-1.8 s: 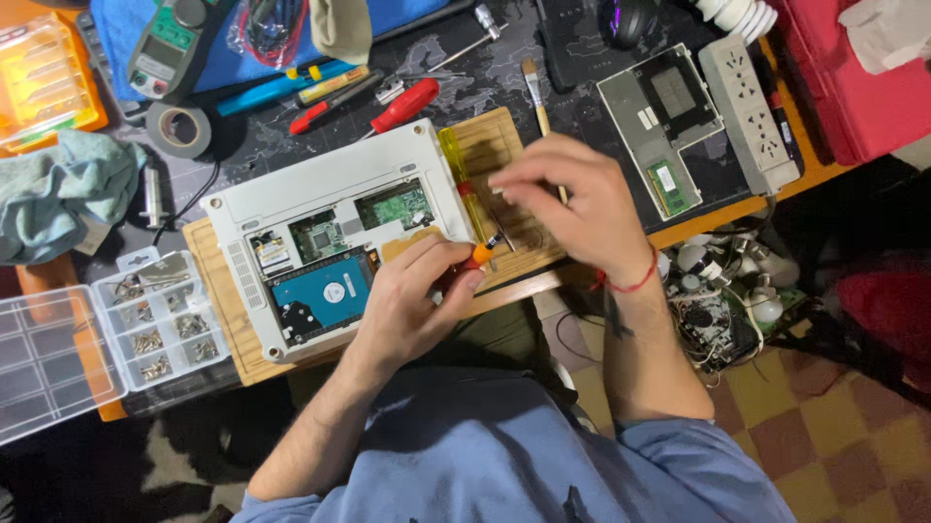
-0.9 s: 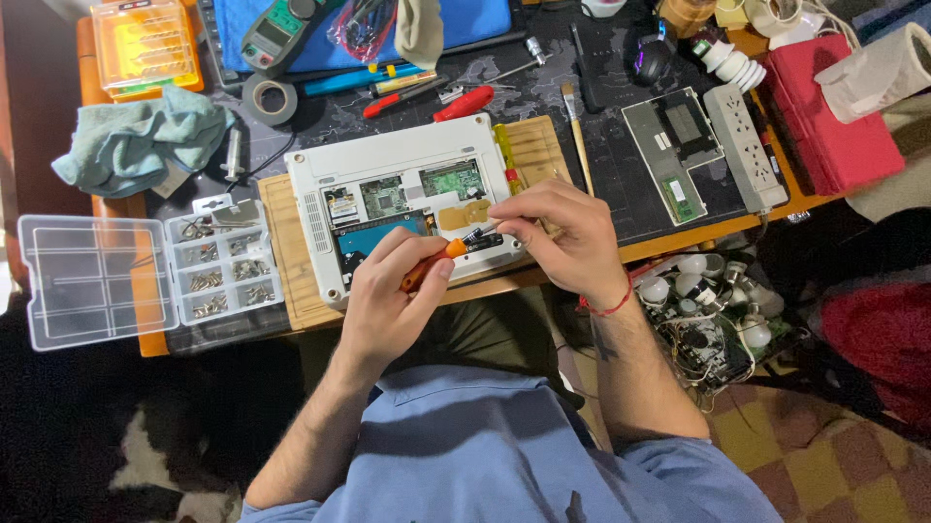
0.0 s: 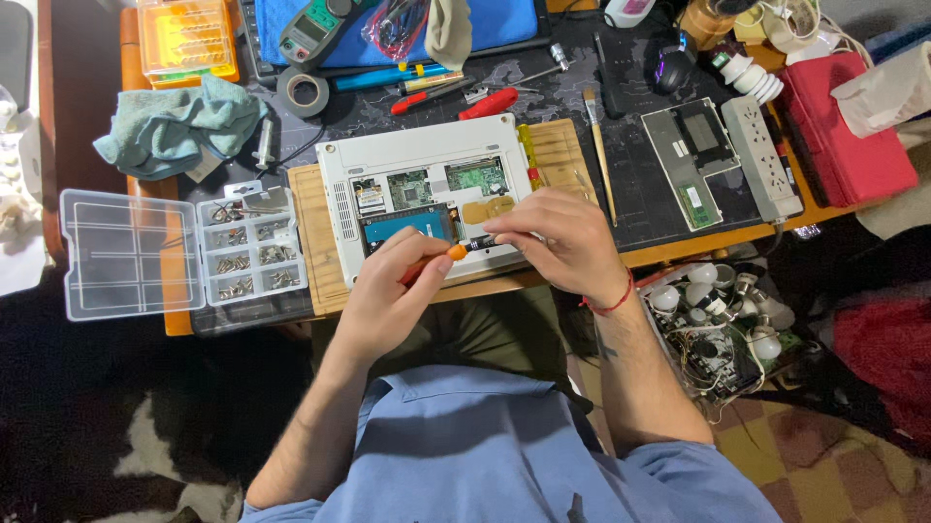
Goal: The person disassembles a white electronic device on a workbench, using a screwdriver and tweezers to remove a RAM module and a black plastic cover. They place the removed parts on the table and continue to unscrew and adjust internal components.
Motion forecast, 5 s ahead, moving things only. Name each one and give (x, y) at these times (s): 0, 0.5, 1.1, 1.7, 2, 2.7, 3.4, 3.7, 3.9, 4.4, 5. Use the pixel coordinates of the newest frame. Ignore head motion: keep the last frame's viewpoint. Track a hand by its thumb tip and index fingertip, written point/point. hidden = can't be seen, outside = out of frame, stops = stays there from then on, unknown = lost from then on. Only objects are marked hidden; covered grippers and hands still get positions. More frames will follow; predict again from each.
red and orange bit screwdriver: (442, 259) (442, 255) (451, 249) (445, 227) (455, 224) (496, 154) (496, 163) stops
left hand: (447, 256)/(456, 256) (441, 247)/(453, 255) (453, 254)/(459, 244) (432, 224)/(431, 208) (438, 223)/(440, 208) (395, 203)/(401, 185) (379, 201)/(393, 198) stops
right hand: (494, 234)/(485, 229) (485, 232)/(472, 223) (477, 226)/(475, 192) (461, 245)/(451, 208) (448, 252)/(449, 212) (491, 153)/(474, 156) (466, 171)/(468, 171) (467, 169)/(469, 172) (466, 167)/(470, 174) (463, 172)/(465, 171) (464, 174)/(463, 167)

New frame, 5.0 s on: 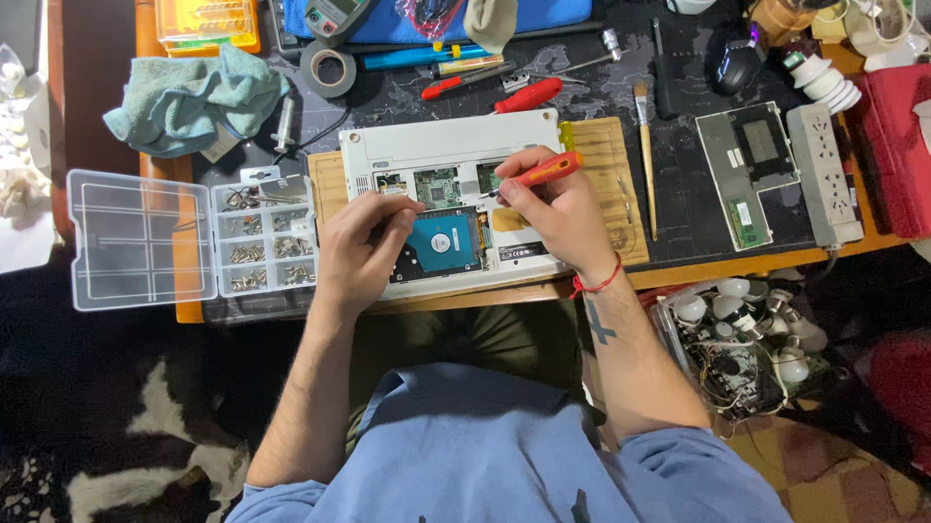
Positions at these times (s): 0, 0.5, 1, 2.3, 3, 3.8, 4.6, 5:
red and orange bit screwdriver: (535, 176) (533, 180) (532, 181) (537, 187) (531, 191) (529, 195) (534, 183) (548, 220)
right hand: (503, 181)/(501, 172) (498, 185)/(496, 174) (496, 185)/(495, 174) (506, 188)/(505, 193) (496, 190)/(498, 196) (496, 190)/(498, 199) (498, 183)/(494, 197) (506, 214)/(509, 207)

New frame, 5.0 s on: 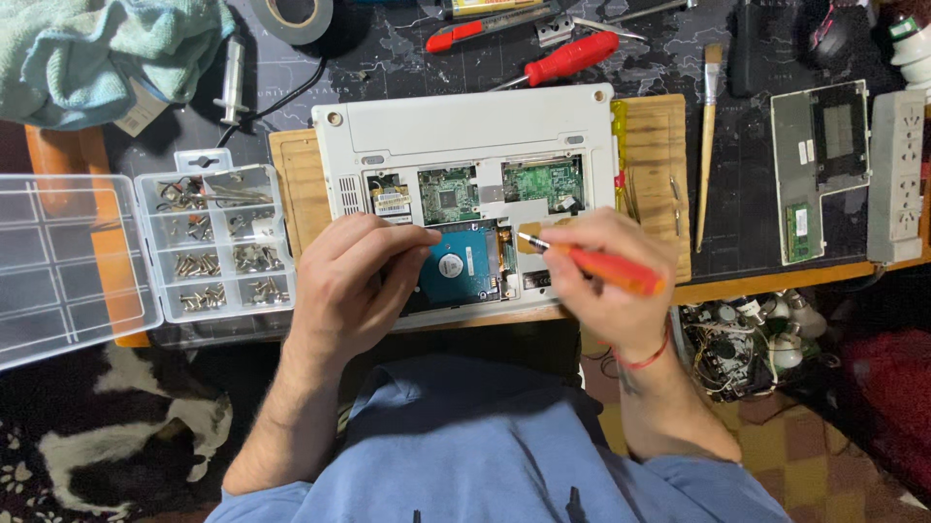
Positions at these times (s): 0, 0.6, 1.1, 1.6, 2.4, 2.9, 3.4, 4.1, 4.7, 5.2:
red and orange bit screwdriver: (595, 263) (556, 309) (554, 318) (553, 320) (551, 330) stops
right hand: (540, 248)/(543, 237) (515, 277)/(516, 275) (516, 279)/(517, 280) (518, 282)/(519, 287) (515, 284)/(518, 292) stops

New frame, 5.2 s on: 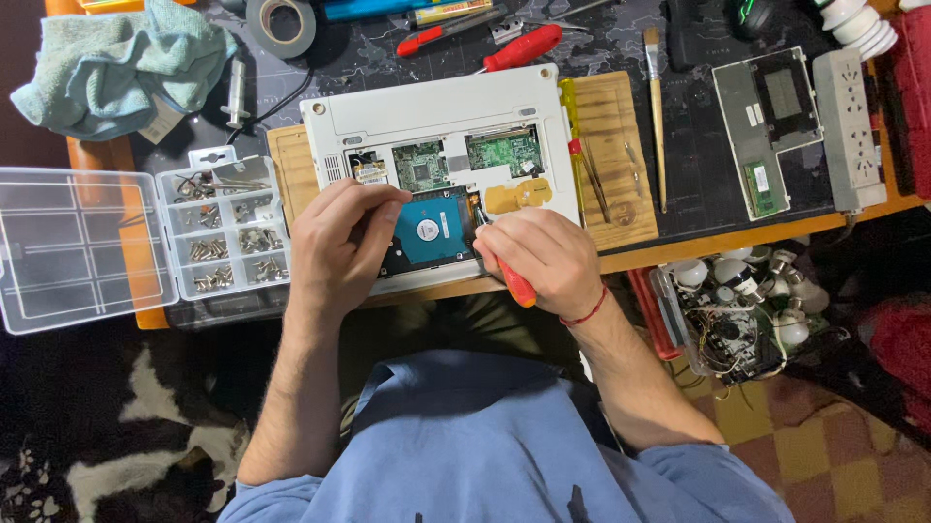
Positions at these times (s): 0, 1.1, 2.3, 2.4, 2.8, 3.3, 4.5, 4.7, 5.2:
red and orange bit screwdriver: (511, 270) (512, 271) (514, 268) (521, 263) (545, 168) (530, 166) (535, 164) (536, 166) (523, 180)
right hand: (482, 236)/(480, 234) (483, 241)/(483, 238) (483, 239)/(483, 237) (485, 244)/(484, 242) (504, 172)/(502, 165) (492, 173)/(489, 172) (493, 168)/(490, 172) (493, 168)/(492, 172) (484, 174)/(488, 177)

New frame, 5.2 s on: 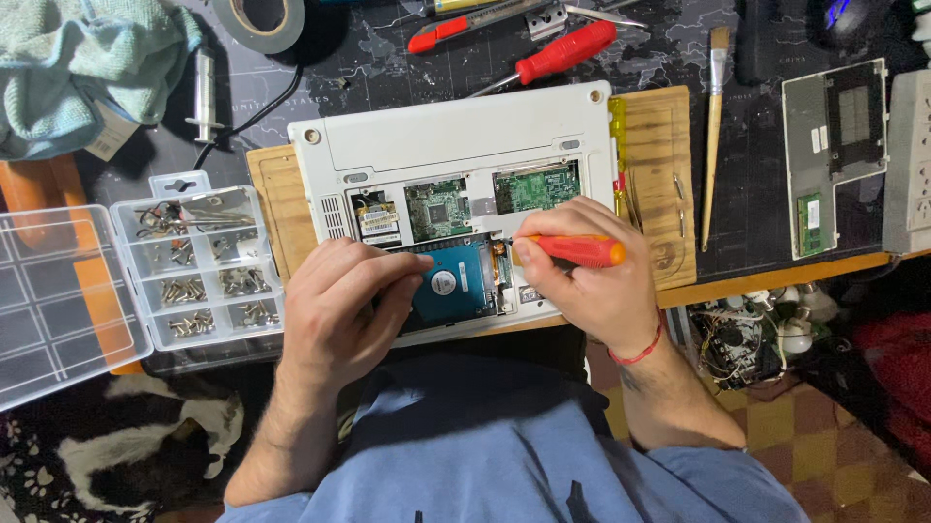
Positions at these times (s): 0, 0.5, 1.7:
red and orange bit screwdriver: (564, 248) (574, 213) (623, 286)
left hand: (416, 274)/(426, 265) (414, 274)/(425, 267) (502, 263)/(495, 259)
right hand: (517, 237)/(521, 239) (524, 222)/(519, 227) (582, 277)/(575, 263)

